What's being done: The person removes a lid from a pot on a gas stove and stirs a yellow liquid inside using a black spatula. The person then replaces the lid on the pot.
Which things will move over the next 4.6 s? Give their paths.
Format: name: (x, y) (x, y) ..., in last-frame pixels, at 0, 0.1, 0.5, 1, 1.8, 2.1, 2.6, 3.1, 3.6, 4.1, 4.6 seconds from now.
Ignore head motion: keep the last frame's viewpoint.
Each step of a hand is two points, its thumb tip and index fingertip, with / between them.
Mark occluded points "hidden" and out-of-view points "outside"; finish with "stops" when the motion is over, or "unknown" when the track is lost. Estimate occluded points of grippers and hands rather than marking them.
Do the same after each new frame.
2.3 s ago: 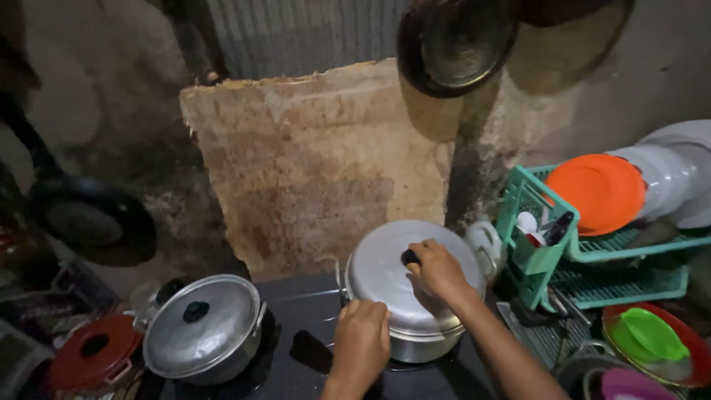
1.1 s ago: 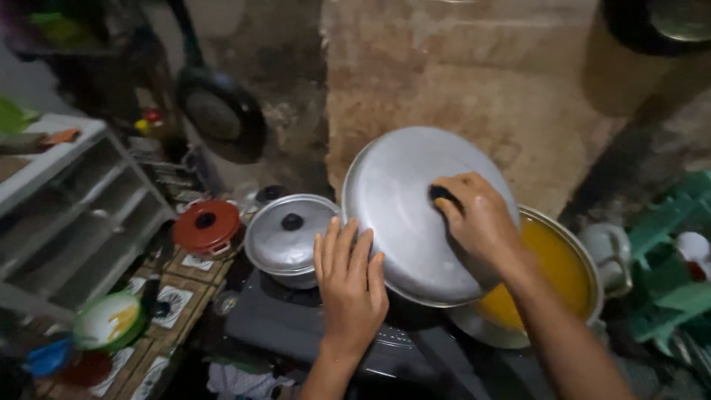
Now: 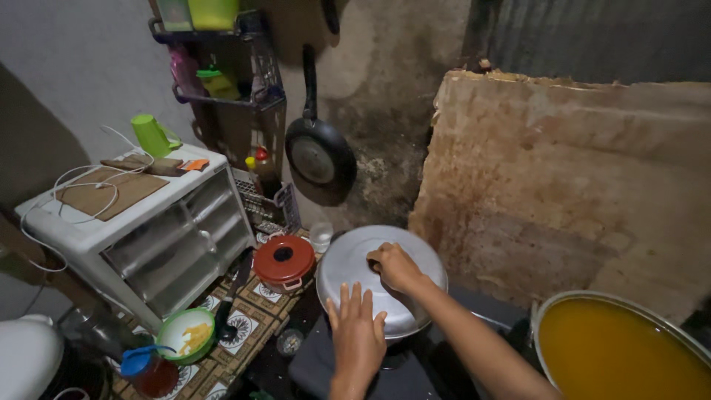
large aluminium lid with black knob: (381, 279) (380, 279) (373, 276) (380, 282) (389, 290) (369, 286) (371, 288) (350, 293) (353, 288) (369, 280) (369, 265)
left hand: (383, 314)/(367, 291) (382, 314)/(366, 291) (382, 313)/(370, 291) (386, 313)/(374, 288) (398, 313)/(383, 287) (383, 309)/(370, 284) (377, 315)/(362, 292) (379, 316)/(363, 293) (378, 321)/(365, 301) (388, 319)/(374, 294) (388, 313)/(386, 296)
right hand: (377, 266)/(371, 263) (375, 266)/(370, 263) (370, 263)/(367, 252) (377, 273)/(370, 259) (394, 275)/(388, 264) (371, 270)/(362, 260) (360, 280)/(351, 269) (360, 284)/(352, 266) (342, 285)/(335, 269) (367, 269)/(366, 259) (384, 258)/(379, 247)

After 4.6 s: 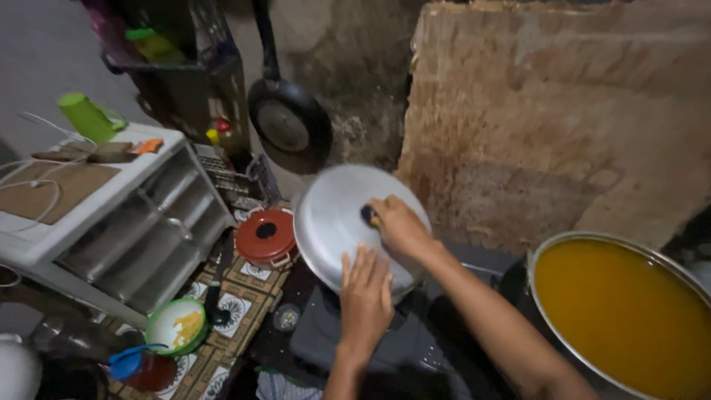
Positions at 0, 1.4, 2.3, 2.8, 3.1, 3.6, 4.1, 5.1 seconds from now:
large aluminium lid with black knob: (361, 230) (439, 270) (460, 281) (459, 280) (464, 277) (464, 277) (464, 277) (457, 278)
black spatula: hidden hidden (495, 371) outside outside outside outside outside
left hand: (388, 278)/(385, 261) (447, 275)/(435, 248) (454, 282)/(444, 259) (456, 282)/(444, 257) (553, 309)/(551, 281) (671, 353)/(668, 358) (635, 364)/(621, 337) (489, 275)/(488, 262)
right hand: (376, 221)/(370, 210) (454, 260)/(457, 246) outside/(501, 389) outside outside outside outside outside

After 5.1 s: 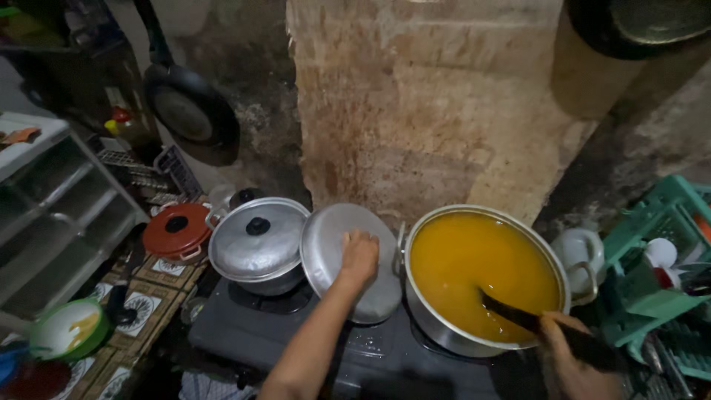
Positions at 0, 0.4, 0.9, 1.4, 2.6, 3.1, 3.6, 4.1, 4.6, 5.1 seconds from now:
large aluminium lid with black knob: (350, 262) (346, 263) (306, 232) (266, 235) (267, 244) (267, 249) (342, 269) stops
black spatula: (527, 321) (519, 314) (529, 313) (530, 313) (489, 297) (475, 304) (465, 307) (470, 302) (475, 310) (494, 320)
left hand: (375, 257)/(375, 245) (371, 248)/(372, 245) (311, 221)/(314, 217) (273, 221)/(276, 215) (264, 233)/(269, 224) (276, 242)/(284, 236) (365, 263)/(367, 264) (369, 264)/(370, 262) (401, 363)/(404, 356) (396, 379)/(394, 356)
right hand: (551, 335)/(551, 322) (523, 319)/(527, 311) (538, 320)/(539, 311) (537, 320)/(532, 302) (482, 301)/(488, 290) (471, 314)/(478, 302) (461, 315)/(464, 294) (466, 312)/(469, 290) (471, 315)/(474, 297) (498, 319)/(504, 312)

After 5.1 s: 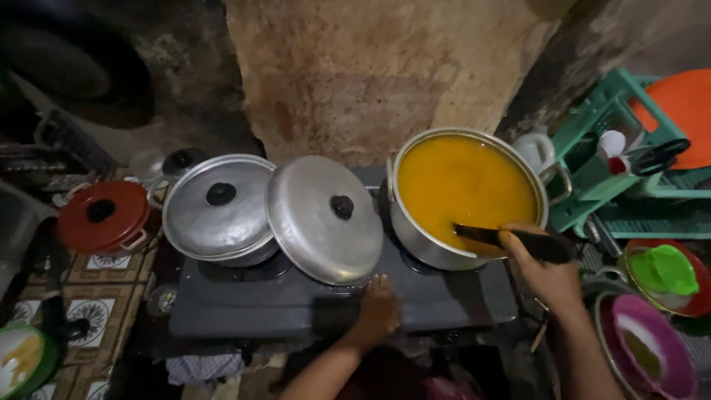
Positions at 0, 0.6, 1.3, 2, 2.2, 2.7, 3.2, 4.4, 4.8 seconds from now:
black spatula: (500, 239) (502, 216) (540, 241) (521, 212) (546, 214) (569, 244) (507, 243) (551, 247) (503, 238)
left hand: (395, 309)/(389, 289) (393, 325)/(388, 280) (408, 309)/(393, 279) (406, 303)/(383, 276) (407, 303)/(383, 276) (409, 304)/(384, 274) (406, 302)/(381, 272) stops
right hand: (506, 237)/(508, 229) (501, 218)/(505, 211) (545, 236)/(546, 231) (520, 215)/(520, 206) (545, 216)/(548, 207) (571, 241)/(569, 232) (504, 250)/(505, 238) (551, 248)/(551, 238) (499, 243)/(501, 232)

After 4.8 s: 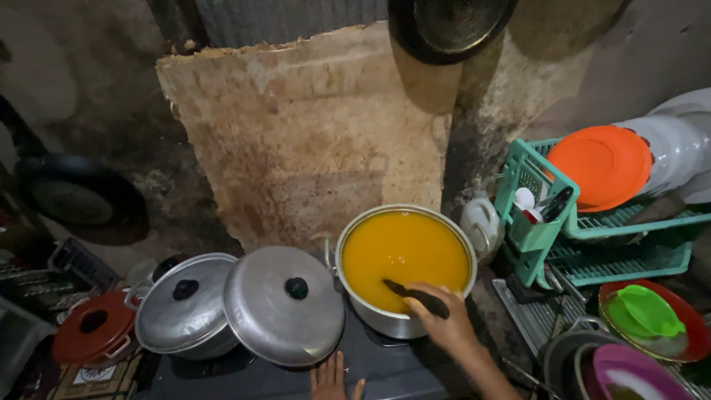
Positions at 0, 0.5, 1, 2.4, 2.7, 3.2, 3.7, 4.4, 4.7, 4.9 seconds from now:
black spatula: (411, 294) (446, 274) (469, 291) (475, 276) (480, 292) (418, 306) (418, 282) (472, 296) (443, 306) (421, 309)
right hand: (407, 300)/(410, 289) (442, 278)/(444, 269) (462, 288)/(465, 283) (470, 277)/(471, 269) (474, 291)/(477, 285) (414, 310)/(417, 299) (414, 289)/(417, 275) (464, 299)/(467, 288) (438, 311)/(441, 302) (417, 314)/(420, 302)

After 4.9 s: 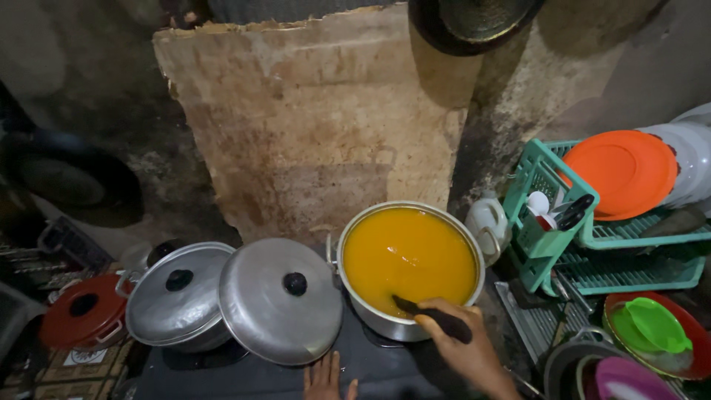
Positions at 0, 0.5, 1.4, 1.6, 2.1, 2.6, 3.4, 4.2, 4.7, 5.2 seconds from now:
black spatula: (425, 313) (413, 292) (477, 305) (455, 312) (413, 310) (457, 289) (460, 310) (414, 289) (473, 282) (486, 303)
right hand: (421, 318)/(425, 306) (408, 300)/(410, 284) (466, 307)/(473, 298) (449, 318)/(453, 308) (405, 318)/(408, 302) (449, 292)/(456, 280) (456, 313)/(460, 307) (411, 294)/(413, 281) (468, 285)/(470, 276) (477, 303)/(481, 297)

